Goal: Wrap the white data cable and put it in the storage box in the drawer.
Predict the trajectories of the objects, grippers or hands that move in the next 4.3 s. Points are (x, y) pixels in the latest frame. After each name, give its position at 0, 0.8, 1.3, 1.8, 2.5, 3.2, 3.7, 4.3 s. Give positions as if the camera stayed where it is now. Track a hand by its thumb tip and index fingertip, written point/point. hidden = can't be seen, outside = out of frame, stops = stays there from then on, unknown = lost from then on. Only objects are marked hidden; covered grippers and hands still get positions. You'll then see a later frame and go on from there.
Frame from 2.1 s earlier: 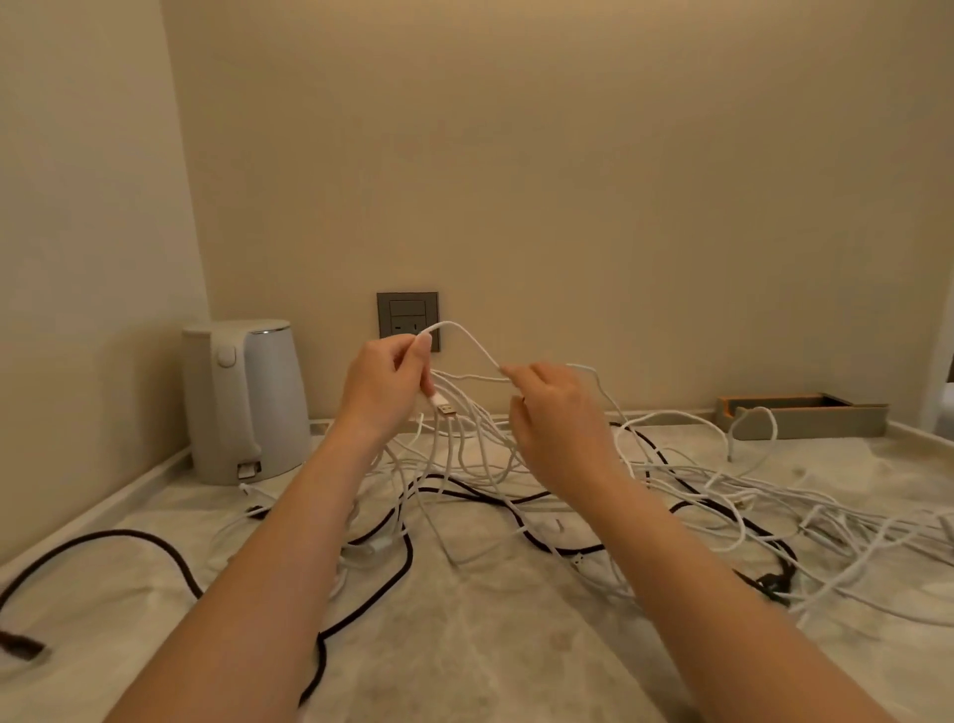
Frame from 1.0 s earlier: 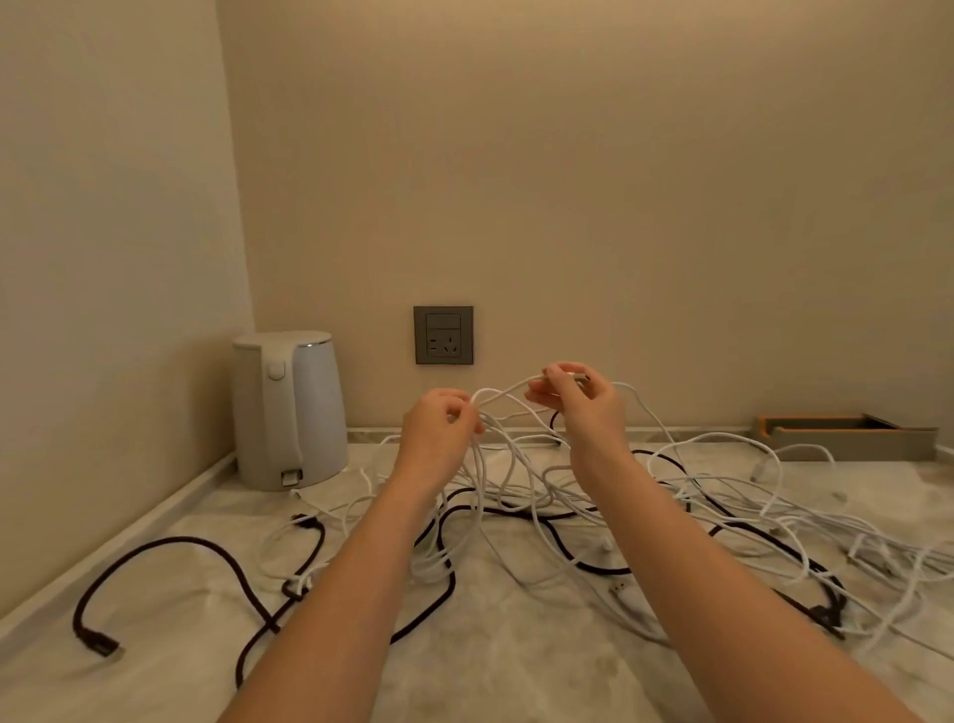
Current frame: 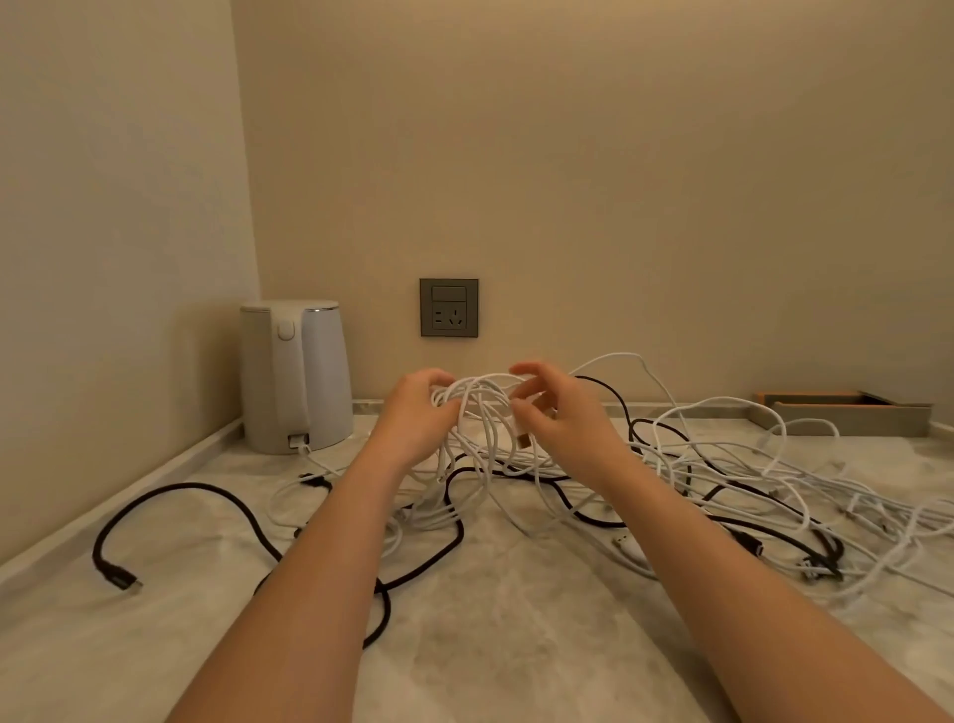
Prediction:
white USB data cable: (514, 391) (523, 403) (586, 362) (527, 441) (491, 351) (486, 346) (407, 426) (371, 377)
left hand: (468, 393)/(464, 379) (510, 395)/(518, 394) (414, 429)/(417, 425) (421, 334)/(436, 331) (447, 320)/(431, 361) (458, 335)/(458, 360) (348, 333)/(359, 348) (387, 350)/(397, 381)
right hand: (513, 392)/(503, 365) (494, 367)/(482, 379) (657, 338)/(636, 347) (500, 372)/(489, 407) (511, 395)/(525, 400) (519, 356)/(507, 383) (417, 440)/(435, 465) (369, 333)/(381, 367)

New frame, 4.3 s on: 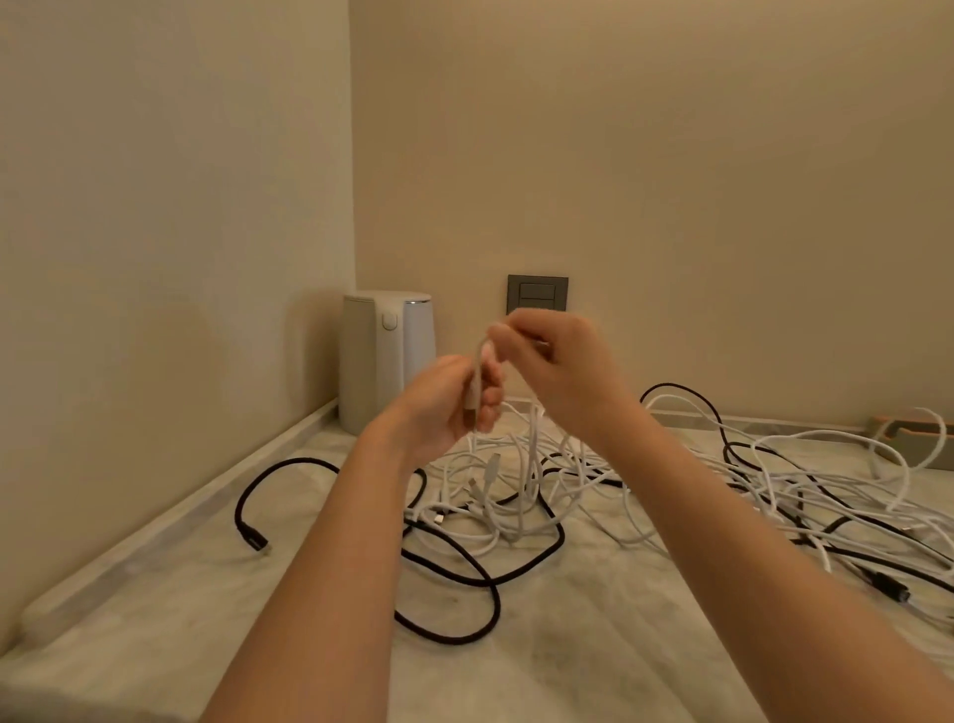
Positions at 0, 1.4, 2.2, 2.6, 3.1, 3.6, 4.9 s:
white USB data cable: (480, 373) (456, 410) (502, 399) (516, 410) (536, 368) (508, 363) (486, 408)
left hand: (492, 347)/(502, 378) (414, 353)/(427, 353) (474, 351)/(507, 384) (519, 343)/(542, 419) (503, 359)/(496, 401) (491, 356)/(486, 396) (458, 360)/(494, 377)
right hand: (485, 329)/(493, 363) (493, 458)/(480, 450) (524, 370)/(514, 382) (525, 365)/(551, 386) (588, 376)/(600, 411) (587, 371)/(612, 408) (513, 405)/(527, 431)

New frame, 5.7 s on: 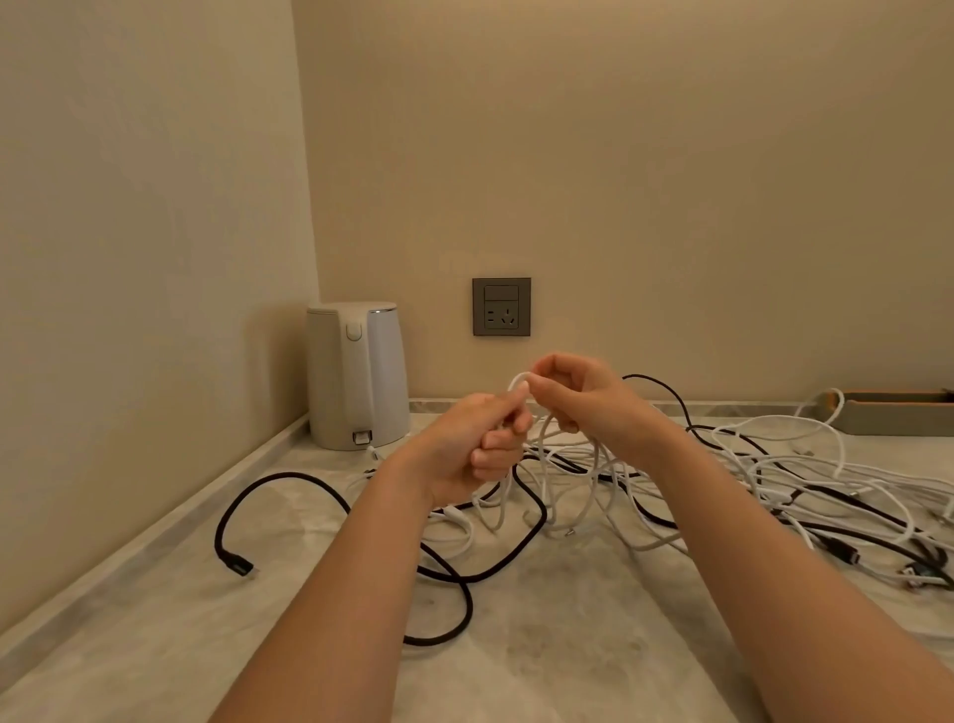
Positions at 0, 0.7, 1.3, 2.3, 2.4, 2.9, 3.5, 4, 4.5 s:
white USB data cable: (520, 385) (491, 344) (415, 413) (493, 427) (516, 376) (468, 361) (516, 439) (476, 444) (490, 389)
left hand: (527, 382)/(522, 425) (440, 356)/(448, 386) (383, 363)/(396, 365) (508, 351)/(523, 424) (519, 363)/(511, 418) (426, 346)/(433, 384) (505, 375)/(478, 424) (479, 376)/(474, 424) (467, 331)/(481, 401)
right hand: (521, 379)/(522, 390) (565, 338)/(573, 395) (512, 448)/(507, 456) (494, 376)/(516, 397) (504, 367)/(513, 396) (545, 383)/(541, 411) (485, 382)/(499, 425) (475, 391)/(512, 427) (507, 353)/(517, 407)

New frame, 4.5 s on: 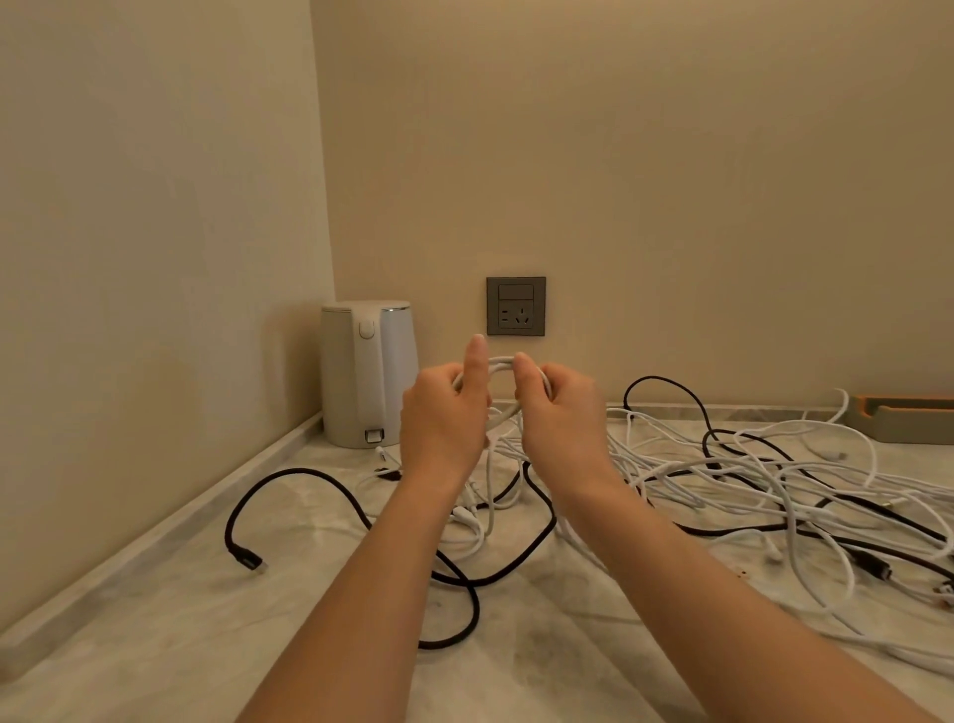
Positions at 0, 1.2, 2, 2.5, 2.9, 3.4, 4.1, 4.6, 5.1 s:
white USB data cable: (499, 388) (467, 404) (446, 372) (483, 409) (524, 421) (493, 387) (487, 409) (487, 431) (486, 424)
left hand: (476, 328)/(490, 400) (448, 349)/(444, 408) (419, 352)/(436, 380) (476, 363)/(467, 421) (513, 363)/(523, 419) (498, 377)/(512, 410) (471, 372)/(508, 404) (473, 411)/(501, 429) (476, 368)/(514, 417)
right hand: (518, 351)/(526, 406) (462, 380)/(488, 409) (444, 432)/(453, 465) (468, 408)/(507, 411) (520, 367)/(516, 379) (500, 373)/(490, 399) (506, 374)/(499, 400) (487, 407)/(492, 430) (492, 404)/(492, 421)

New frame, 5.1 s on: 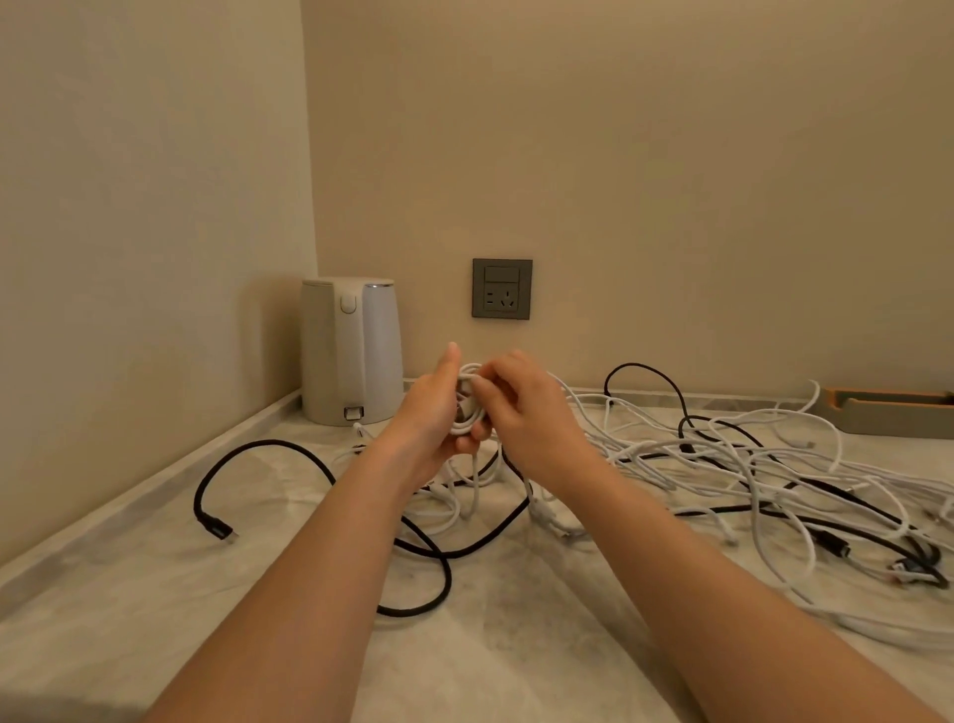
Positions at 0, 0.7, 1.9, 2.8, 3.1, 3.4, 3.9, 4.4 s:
white USB data cable: (468, 400) (464, 391) (566, 443) hidden hidden hidden hidden outside
left hand: (460, 343)/(496, 393) (458, 353)/(496, 383) (518, 355)/(547, 407) outside outside outside outside outside
right hand: (475, 379)/(475, 397) (467, 368)/(466, 378) (552, 412)/(544, 383) outside outside outside unknown

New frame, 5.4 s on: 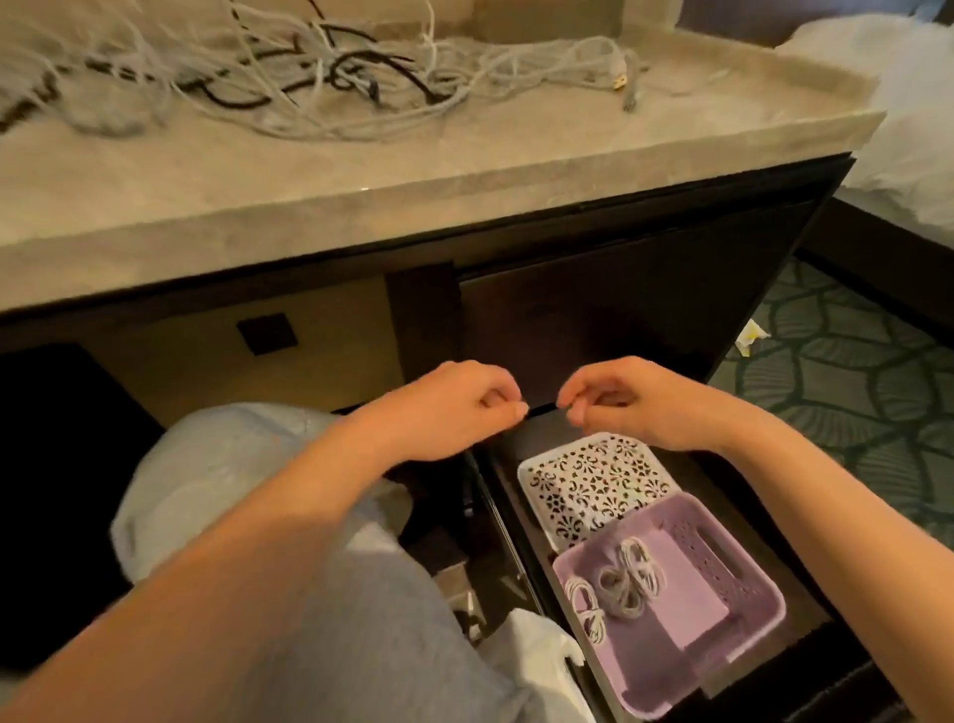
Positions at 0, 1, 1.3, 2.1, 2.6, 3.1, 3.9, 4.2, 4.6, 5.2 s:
left hand: (532, 404)/(530, 406) outside outside outside outside/(5, 29) outside outside outside outside outside
right hand: (563, 415)/(554, 412) outside outside outside outside outside outside outside outside outside

